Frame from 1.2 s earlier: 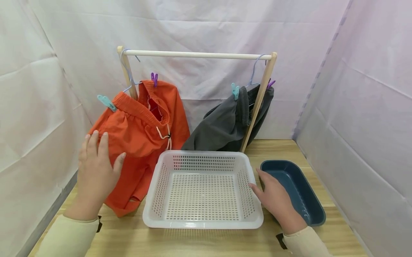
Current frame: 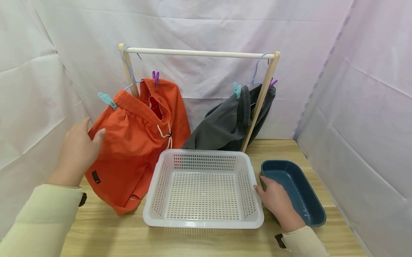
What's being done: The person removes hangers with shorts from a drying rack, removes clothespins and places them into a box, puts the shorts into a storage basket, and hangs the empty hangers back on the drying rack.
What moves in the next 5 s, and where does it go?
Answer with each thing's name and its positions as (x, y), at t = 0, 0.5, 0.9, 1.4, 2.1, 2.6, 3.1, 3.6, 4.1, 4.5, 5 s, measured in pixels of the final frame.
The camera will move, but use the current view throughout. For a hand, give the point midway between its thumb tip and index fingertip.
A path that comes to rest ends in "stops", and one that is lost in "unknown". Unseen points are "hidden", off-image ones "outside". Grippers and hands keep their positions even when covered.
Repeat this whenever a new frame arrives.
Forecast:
orange shorts: (138, 137) (138, 137) (137, 138) (138, 139) (137, 138) (136, 136) (134, 133) (132, 132) (130, 134) (128, 136) (122, 139)
light blue hanger: (133, 81) (133, 81) (134, 82) (133, 82) (133, 82) (132, 77) (128, 74) (125, 71) (123, 71) (120, 73) (112, 75)
purple clothespin: (156, 77) (156, 77) (156, 78) (156, 78) (156, 78) (157, 74) (154, 68) (154, 66) (152, 67) (152, 69) (147, 70)
teal clothespin: (107, 101) (107, 101) (108, 101) (108, 101) (107, 100) (104, 96) (99, 94) (96, 92) (91, 95) (86, 99) (73, 102)
left hand: (94, 123) (97, 117) (97, 117) (100, 120) (98, 121) (94, 119) (88, 116) (85, 114) (79, 117) (73, 121) (58, 123)
right hand: (260, 183) (260, 186) (258, 188) (255, 190) stops

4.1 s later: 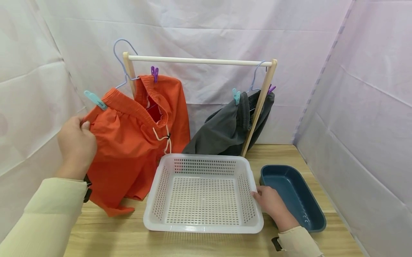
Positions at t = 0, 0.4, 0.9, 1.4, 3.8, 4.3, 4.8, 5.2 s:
orange shorts: (133, 138) (130, 140) (125, 143) (118, 144) hidden (112, 127) (127, 134) (138, 138)
light blue hanger: (126, 78) (124, 80) (116, 81) (106, 81) hidden (28, 58) (74, 65) (95, 70)
purple clothespin: (154, 74) (154, 75) (150, 76) (145, 77) hidden (102, 44) (141, 59) (158, 66)
teal clothespin: (95, 100) (91, 104) (78, 107) (66, 108) hidden (8, 109) (34, 102) (54, 102)
left hand: (84, 122) (78, 125) (64, 127) (51, 129) unknown

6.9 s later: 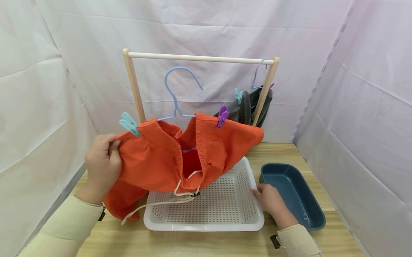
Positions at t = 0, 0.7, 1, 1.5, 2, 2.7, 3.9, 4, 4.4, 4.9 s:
orange shorts: (179, 158) (191, 166) (196, 169) (202, 171) (208, 172) (206, 178) (204, 185) stops
light blue hanger: (176, 111) (197, 127) (206, 133) (215, 134) (223, 136) (223, 142) (224, 151) (224, 150) (225, 153) (226, 157)
purple clothespin: (223, 116) (237, 131) (241, 137) (250, 139) (260, 141) (254, 147) (252, 157) (252, 156) (252, 159) (253, 163)
teal clothespin: (130, 125) (152, 134) (160, 139) (171, 141) (180, 142) (184, 148) (188, 155) (188, 156) (189, 158) (190, 160)
left hand: (117, 138) (137, 146) (145, 150) (157, 151) (166, 152) (169, 159) (173, 167) (173, 167) (173, 169) (175, 171)
right hand: (253, 193) (255, 193) (255, 193) (255, 192) (256, 194) (255, 190) (258, 194) (259, 194) (266, 191) (272, 178)

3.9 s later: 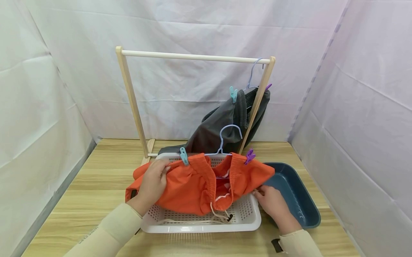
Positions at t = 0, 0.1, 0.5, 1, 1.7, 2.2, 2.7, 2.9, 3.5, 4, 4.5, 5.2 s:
light blue hanger: (221, 151) (221, 150) (221, 153) (223, 157) (222, 159) (217, 163) (213, 164) stops
purple clothespin: (249, 156) (249, 156) (249, 159) (250, 162) (249, 164) (246, 167) (243, 168) stops
teal clothespin: (184, 156) (184, 156) (185, 158) (186, 161) (186, 162) (182, 166) (179, 169) (180, 169) (180, 171) stops
left hand: (168, 167) (168, 168) (169, 170) (171, 171) (171, 173) (168, 176) (167, 179) (168, 180) (169, 183) (167, 183) stops
right hand: (255, 194) (256, 194) (262, 190) (268, 178) (265, 177) (262, 177) (260, 179) (260, 179) (257, 178) (252, 172) (246, 168) (244, 169)

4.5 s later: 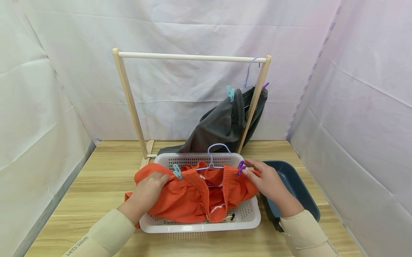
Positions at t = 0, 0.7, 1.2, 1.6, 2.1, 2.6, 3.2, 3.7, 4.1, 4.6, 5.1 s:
purple clothespin: (241, 168) (241, 169) (241, 170) (241, 170) (242, 169) (245, 168) (247, 165) (250, 164) (251, 163) (257, 162) (264, 159)
right hand: (245, 167) (243, 168) (243, 170) (244, 170) (245, 169) (247, 166) (250, 165) (253, 164) (255, 164) (258, 163) (264, 161)

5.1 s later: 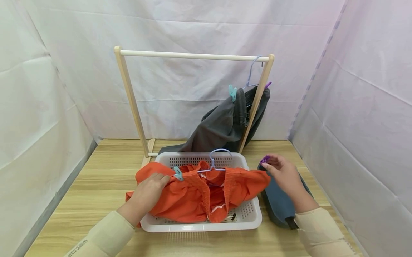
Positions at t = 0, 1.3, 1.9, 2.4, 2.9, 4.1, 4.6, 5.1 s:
purple clothespin: (265, 160) (269, 160) (271, 164) (271, 168) hidden hidden hidden hidden
right hand: (265, 161) (269, 161) (271, 166) (271, 170) (270, 174) unknown

